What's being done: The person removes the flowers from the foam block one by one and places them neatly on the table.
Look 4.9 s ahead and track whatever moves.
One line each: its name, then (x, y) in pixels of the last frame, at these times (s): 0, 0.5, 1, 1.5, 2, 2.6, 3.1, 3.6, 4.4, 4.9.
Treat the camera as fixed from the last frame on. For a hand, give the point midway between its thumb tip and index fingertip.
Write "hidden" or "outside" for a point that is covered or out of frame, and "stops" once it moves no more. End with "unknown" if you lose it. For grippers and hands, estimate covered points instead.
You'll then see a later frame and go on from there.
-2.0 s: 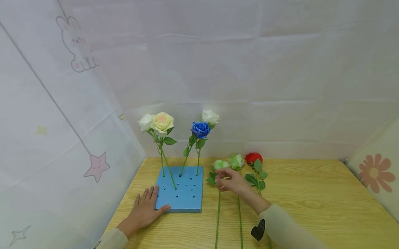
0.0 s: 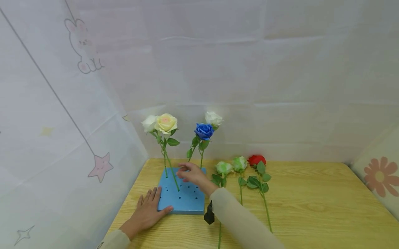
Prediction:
white rose with long straight stem: (162, 147) (162, 147) (162, 147) (161, 143) (160, 138) (170, 137) (190, 136) (213, 142) (242, 148) (250, 153)
right hand: (171, 169) (166, 170) (166, 172) (165, 168) (162, 166) (172, 165) (188, 168) (210, 175) (237, 180) (244, 181)

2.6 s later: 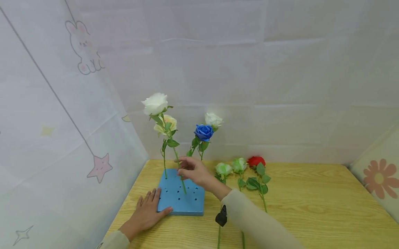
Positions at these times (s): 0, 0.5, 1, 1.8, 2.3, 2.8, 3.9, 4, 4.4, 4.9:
white rose with long straight stem: (170, 138) (189, 137) (213, 143) (241, 149) (250, 154) (258, 163) (276, 180) (277, 182) (279, 187) (280, 192)
right hand: (171, 166) (188, 169) (209, 176) (236, 181) (244, 183) (253, 188) (273, 204) (274, 206) (278, 211) (280, 214)

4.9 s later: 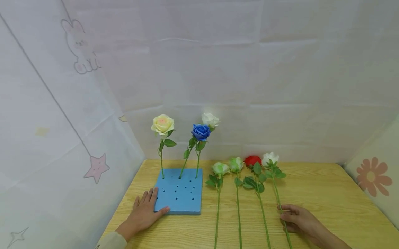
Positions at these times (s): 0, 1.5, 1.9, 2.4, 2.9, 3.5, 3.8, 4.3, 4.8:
right hand: (276, 212) (277, 212) (277, 209) (267, 191) (250, 182) (231, 174) (221, 171) (206, 167) (198, 164)

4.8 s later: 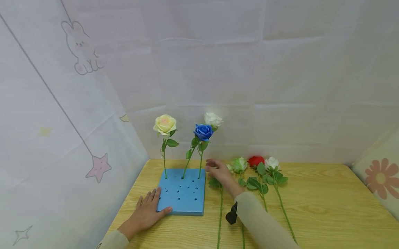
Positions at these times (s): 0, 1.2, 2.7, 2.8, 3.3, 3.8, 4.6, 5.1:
blue rose: (203, 146) (203, 146) (202, 143) (200, 139) (202, 132) (209, 133) (229, 143) (244, 148)
right hand: (201, 164) (193, 166) (191, 162) (190, 159) (195, 153) (203, 155) (224, 165) (238, 169)

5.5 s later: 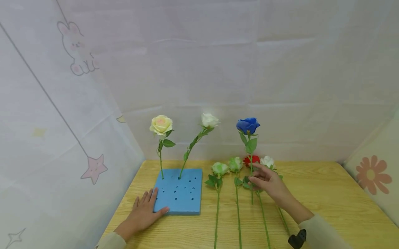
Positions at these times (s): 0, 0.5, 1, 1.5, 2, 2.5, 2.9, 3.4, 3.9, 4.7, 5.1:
blue rose: (250, 150) (261, 157) (272, 162) (283, 165) (289, 167) (296, 170) (299, 173) (297, 176) (294, 181) (291, 182) (290, 182)
right hand: (245, 171) (257, 177) (269, 181) (279, 184) (286, 184) (294, 186) (296, 186) (295, 188) (292, 191) stops

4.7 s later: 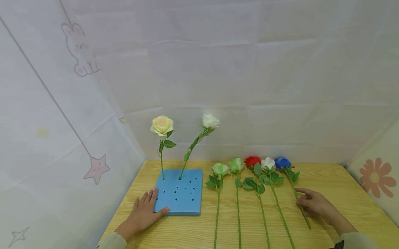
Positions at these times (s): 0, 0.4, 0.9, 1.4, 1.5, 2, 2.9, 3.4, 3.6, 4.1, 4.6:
right hand: (291, 195) (292, 192) (281, 186) (265, 180) (261, 179) (245, 175) (223, 171) (208, 167) (204, 166) (191, 164) (185, 165)

